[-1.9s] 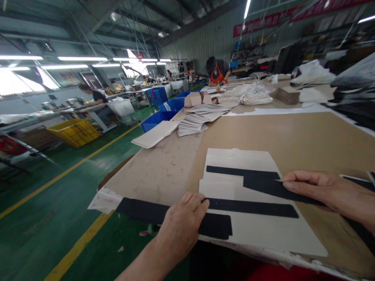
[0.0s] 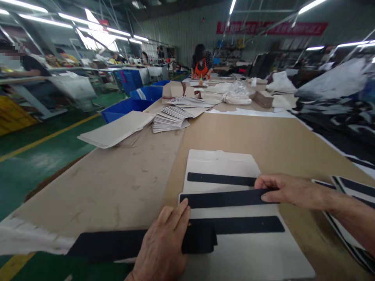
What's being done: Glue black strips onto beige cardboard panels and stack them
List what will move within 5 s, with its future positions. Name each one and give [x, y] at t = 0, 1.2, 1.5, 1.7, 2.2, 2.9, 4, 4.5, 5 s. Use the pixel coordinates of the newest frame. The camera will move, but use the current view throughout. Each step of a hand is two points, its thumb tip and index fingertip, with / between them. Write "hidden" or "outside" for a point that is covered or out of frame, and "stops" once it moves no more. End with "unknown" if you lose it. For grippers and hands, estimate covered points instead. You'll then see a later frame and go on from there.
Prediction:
bunch of black strips: [138, 244] hidden hidden hidden hidden [148, 231] hidden hidden hidden
black strip: [226, 199] [219, 201] [219, 201] [218, 201] [217, 199] [224, 199] [243, 204] hidden hidden
beige cardboard panel: [237, 237] [229, 230] [230, 230] [229, 230] [229, 233] [229, 233] [250, 233] hidden outside
right hand: [261, 199]/[259, 197] [265, 196]/[265, 194] [265, 196]/[265, 194] [265, 196]/[265, 195] [269, 210]/[246, 193] [286, 219]/[257, 200] [295, 226]/[273, 215] unknown

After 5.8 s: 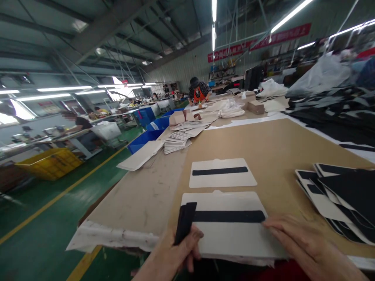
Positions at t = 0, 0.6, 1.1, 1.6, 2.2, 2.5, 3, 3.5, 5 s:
bunch of black strips: [185, 223] [215, 231] [206, 244] [155, 234] [156, 234] [156, 234] [154, 233] [156, 230] [157, 222]
black strip: hidden [229, 214] [241, 233] [243, 204] [210, 204] [210, 204] [232, 203] [223, 205] [216, 202]
left hand: [198, 229]/[199, 236] [235, 235]/[236, 243] [225, 254]/[230, 268] [182, 228]/[193, 212] [185, 227]/[192, 213] [184, 231]/[191, 215] [181, 230]/[191, 212] [180, 228]/[190, 211] [185, 214]/[200, 197]
right hand: [272, 235]/[263, 231] [234, 218]/[228, 213] [248, 209]/[243, 215] [200, 192]/[200, 194] [192, 199]/[190, 202] [192, 199]/[189, 202] [247, 197]/[242, 193] [252, 194]/[254, 194] [247, 206]/[225, 197]

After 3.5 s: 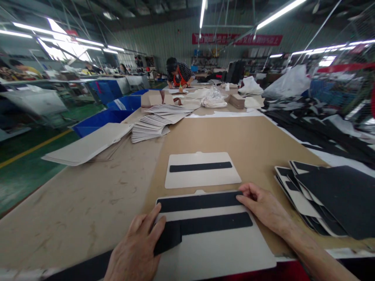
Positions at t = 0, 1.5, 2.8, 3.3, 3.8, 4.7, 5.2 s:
bunch of black strips: [108, 261] [110, 253] hidden [127, 210] [147, 219] [207, 248] [185, 245]
black strip: [200, 201] [196, 200] [284, 165] [320, 172] stops
black strip: hidden hidden hidden hidden hidden [224, 241] [207, 250]
beige cardboard panel: [211, 232] [211, 232] [329, 200] [329, 193] stops
beige cardboard panel: [202, 169] [202, 169] [202, 169] [204, 169] [208, 217] [213, 219] [213, 219]
left hand: [150, 248]/[164, 219] [157, 230]/[179, 201] unknown
right hand: [239, 195]/[240, 194] [234, 209]/[209, 199] outside/[364, 157] [251, 173]/[245, 164] [261, 242]/[248, 218] [232, 235]/[231, 239] [224, 233]/[221, 248]

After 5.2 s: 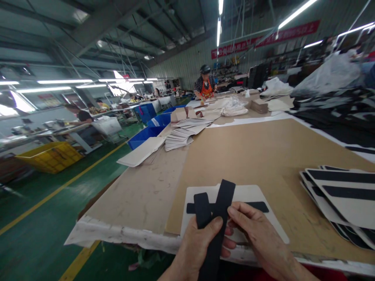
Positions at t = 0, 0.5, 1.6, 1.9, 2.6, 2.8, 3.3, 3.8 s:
bunch of black strips: [204, 219] [190, 250] [163, 227] [163, 227] [162, 224] [162, 222] [196, 212] [197, 211]
black strip: [219, 222] [270, 194] [210, 190] [211, 191] [222, 190] stops
left hand: [223, 217]/[224, 218] [195, 251]/[198, 259] [191, 219]/[196, 204] [192, 220]/[196, 205] [188, 218]/[195, 202] [189, 216]/[194, 202] [189, 217]/[194, 201] [189, 214]/[194, 197]
right hand: [230, 209]/[230, 222] [244, 171]/[245, 174] [202, 187]/[201, 191] [202, 188]/[202, 191] [254, 189]/[255, 188] [255, 191]/[257, 188] [255, 188]/[257, 187] [255, 189]/[251, 187]

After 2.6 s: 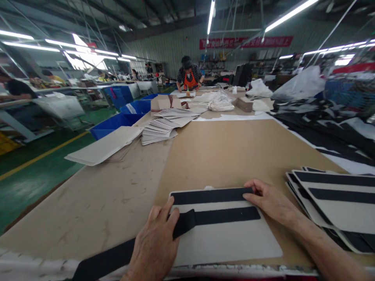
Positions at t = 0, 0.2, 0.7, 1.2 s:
bunch of black strips: [130, 251] [131, 247] [179, 225] [180, 223]

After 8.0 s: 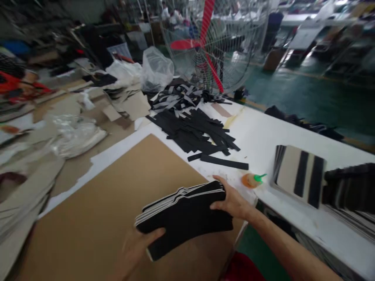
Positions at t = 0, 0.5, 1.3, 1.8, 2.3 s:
stack of beige and black panels: [186, 219] [195, 223] [193, 228] stops
left hand: [160, 228]/[156, 215] [175, 239]/[151, 223] stops
right hand: [211, 206]/[212, 178] [216, 202]/[215, 189] [214, 213]/[211, 210] [215, 217]/[214, 208] [213, 216]/[206, 209]

